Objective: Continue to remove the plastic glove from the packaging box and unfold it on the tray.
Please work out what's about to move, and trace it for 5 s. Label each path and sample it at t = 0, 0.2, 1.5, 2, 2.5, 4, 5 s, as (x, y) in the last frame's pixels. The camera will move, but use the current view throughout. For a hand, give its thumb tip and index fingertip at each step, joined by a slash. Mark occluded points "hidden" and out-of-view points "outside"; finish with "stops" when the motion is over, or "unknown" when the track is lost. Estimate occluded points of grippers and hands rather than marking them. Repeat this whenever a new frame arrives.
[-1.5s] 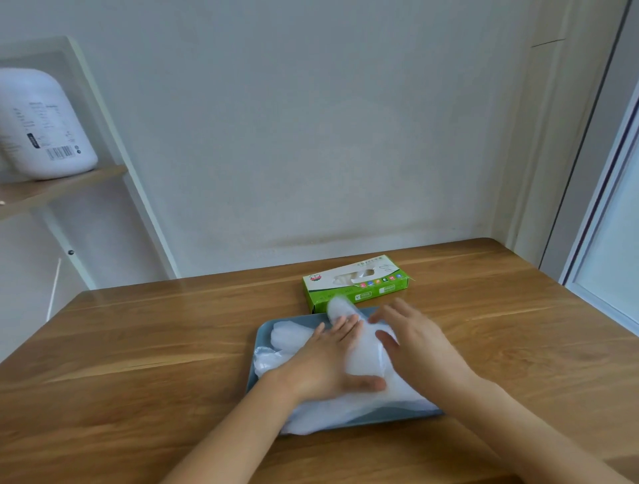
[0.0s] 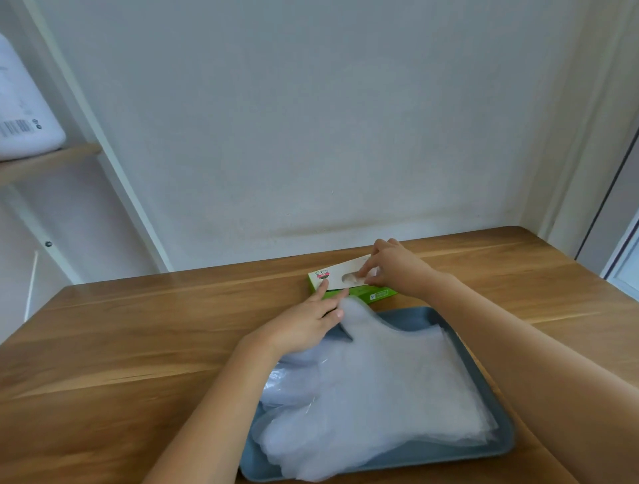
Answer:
clear plastic glove: hidden hidden (372, 273) (371, 264) (384, 243) (458, 208) (414, 406)
clear plastic glove: hidden hidden hidden hidden hidden (388, 266) (421, 286)
left hand: (343, 309)/(351, 286) (342, 309)/(352, 286) (341, 312)/(355, 287) (340, 311)/(354, 289) (341, 312)/(354, 289) (376, 259)/(356, 263) (425, 325)/(390, 325)
right hand: (361, 278)/(357, 275) (363, 278)/(363, 282) (375, 263)/(372, 268) (376, 254)/(369, 235) (397, 234)/(390, 235) (478, 155)/(461, 162) (428, 210)/(378, 225)

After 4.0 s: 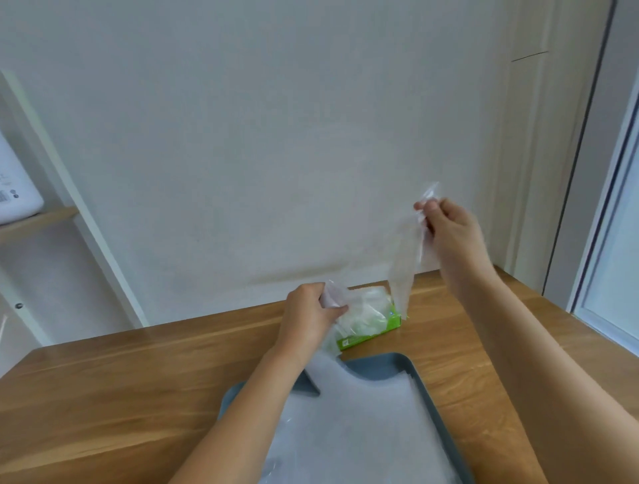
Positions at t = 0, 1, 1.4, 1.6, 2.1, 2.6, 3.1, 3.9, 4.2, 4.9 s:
clear plastic glove: (409, 254) (344, 475) (263, 427) (243, 425) (309, 474) (322, 443) (340, 451) (337, 455) (338, 466) (338, 466)
clear plastic glove: (357, 309) (377, 334) (392, 353) (392, 353) (392, 353) (392, 353) (392, 353) (392, 353) (392, 353) (367, 335)
left hand: (345, 303)/(325, 310) (366, 380)/(342, 378) (259, 340)/(261, 334) (229, 353)/(233, 315) (282, 422)/(289, 426) (273, 391)/(252, 403) (354, 424)/(345, 400) (354, 448)/(348, 399) (359, 481)/(325, 387) (315, 362)/(312, 352)
right hand: (426, 203)/(411, 211) (360, 267)/(327, 278) (331, 371)/(314, 381) (322, 342)/(319, 358) (365, 367)/(366, 383) (388, 381)/(388, 388) (388, 397)/(393, 393) (342, 389)/(314, 336) outside/(348, 403) (371, 300)/(378, 309)

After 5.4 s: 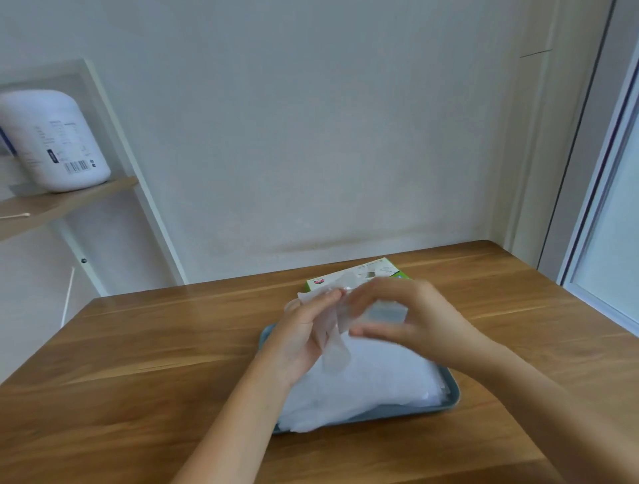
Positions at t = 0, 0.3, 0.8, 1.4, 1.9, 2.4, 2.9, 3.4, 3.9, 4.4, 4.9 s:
clear plastic glove: (344, 317) (338, 310) (307, 305) (296, 280) (344, 356) (350, 370) (350, 358) (346, 365) (350, 367) stops
left hand: (345, 295)/(354, 293) (327, 290)/(336, 283) (279, 272)/(295, 278) (262, 250)/(255, 243) (316, 395)/(306, 388) (317, 341)/(294, 380) (363, 358)/(365, 379) (329, 381)/(294, 358) (328, 327)/(327, 332) (339, 395)/(306, 335) (315, 301)/(308, 278)
right hand: (348, 331)/(347, 311) (376, 277)/(359, 293) (358, 263)/(357, 272) (354, 253)/(353, 251) (394, 342)/(377, 329) (403, 359)/(399, 363) (399, 388)/(414, 382) (391, 381)/(379, 329) (400, 401)/(380, 330) (404, 400)/(382, 328) (393, 279)/(391, 273)

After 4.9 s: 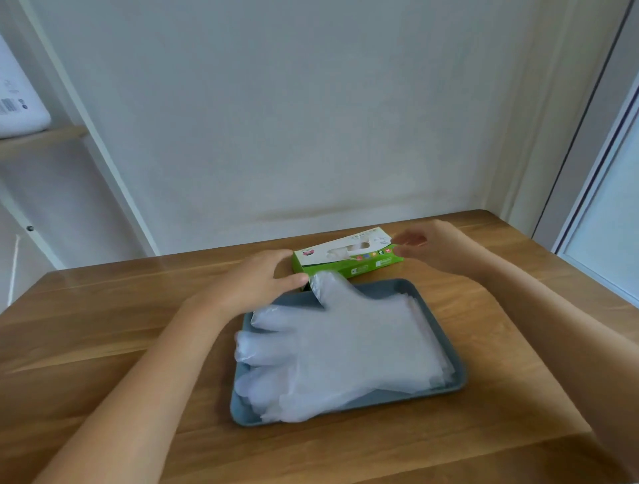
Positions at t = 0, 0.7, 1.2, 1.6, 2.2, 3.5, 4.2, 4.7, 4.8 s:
clear plastic glove: hidden (342, 253) (357, 240) (358, 205) (353, 274) (341, 271) (305, 295) (333, 337) (328, 342)
left hand: (308, 274)/(298, 248) (323, 270)/(314, 244) (324, 272)/(313, 245) (327, 245)/(318, 235) (335, 232)/(341, 246) (283, 219)/(244, 198) (262, 245)/(272, 263) (312, 281)/(301, 291) (309, 283)/(295, 291)
right hand: (393, 250)/(389, 243) (349, 256)/(350, 261) (369, 215)/(371, 221) (388, 168)/(380, 176) (374, 240)/(361, 231) (358, 207)/(354, 224) (381, 214)/(375, 236) (393, 292)/(407, 307) (391, 297)/(407, 308)

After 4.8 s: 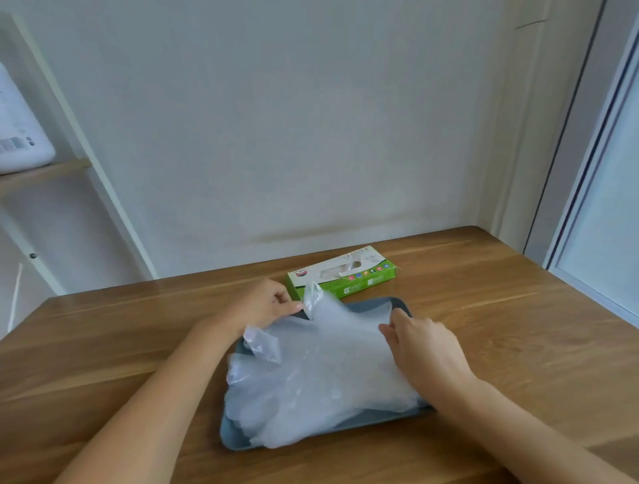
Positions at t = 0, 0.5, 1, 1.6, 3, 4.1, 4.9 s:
clear plastic glove: (319, 364) (338, 369) stops
clear plastic glove: hidden hidden hidden hidden (339, 276) (366, 240) (363, 238)
left hand: (301, 304)/(288, 313) (355, 340)/(350, 306) (349, 373)/(318, 316) (307, 288)/(302, 262) (323, 292)/(310, 266) (323, 291)/(312, 267) (363, 260)/(356, 264)
right hand: (381, 318)/(397, 328) (379, 321)/(393, 321) (366, 379)/(359, 324) (354, 258)/(336, 269) (343, 272)/(339, 271) (382, 261)/(380, 227) (366, 263)/(368, 270)

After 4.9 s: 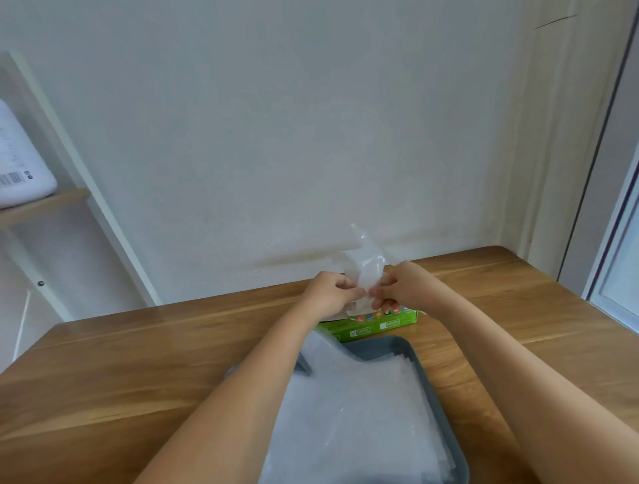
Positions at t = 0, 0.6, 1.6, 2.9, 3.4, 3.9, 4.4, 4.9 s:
clear plastic glove: (365, 267) (382, 262) (376, 390) (329, 428) (324, 424) stops
clear plastic glove: hidden (357, 292) hidden (389, 309) (389, 309) (382, 307) (387, 301) (362, 350)
left hand: (367, 290)/(360, 293) (353, 312)/(350, 315) (343, 324)/(348, 327) (299, 358)/(319, 333) (335, 420)/(315, 366) (321, 478)/(287, 372) (322, 452)/(289, 369) (291, 401)/(269, 326)
right hand: (371, 293)/(373, 302) (412, 230)/(395, 242) (334, 315)/(339, 303) (363, 371)/(354, 362) (325, 429)/(308, 369) (408, 319)/(418, 333) (413, 290)/(419, 294) (351, 305)/(327, 315)

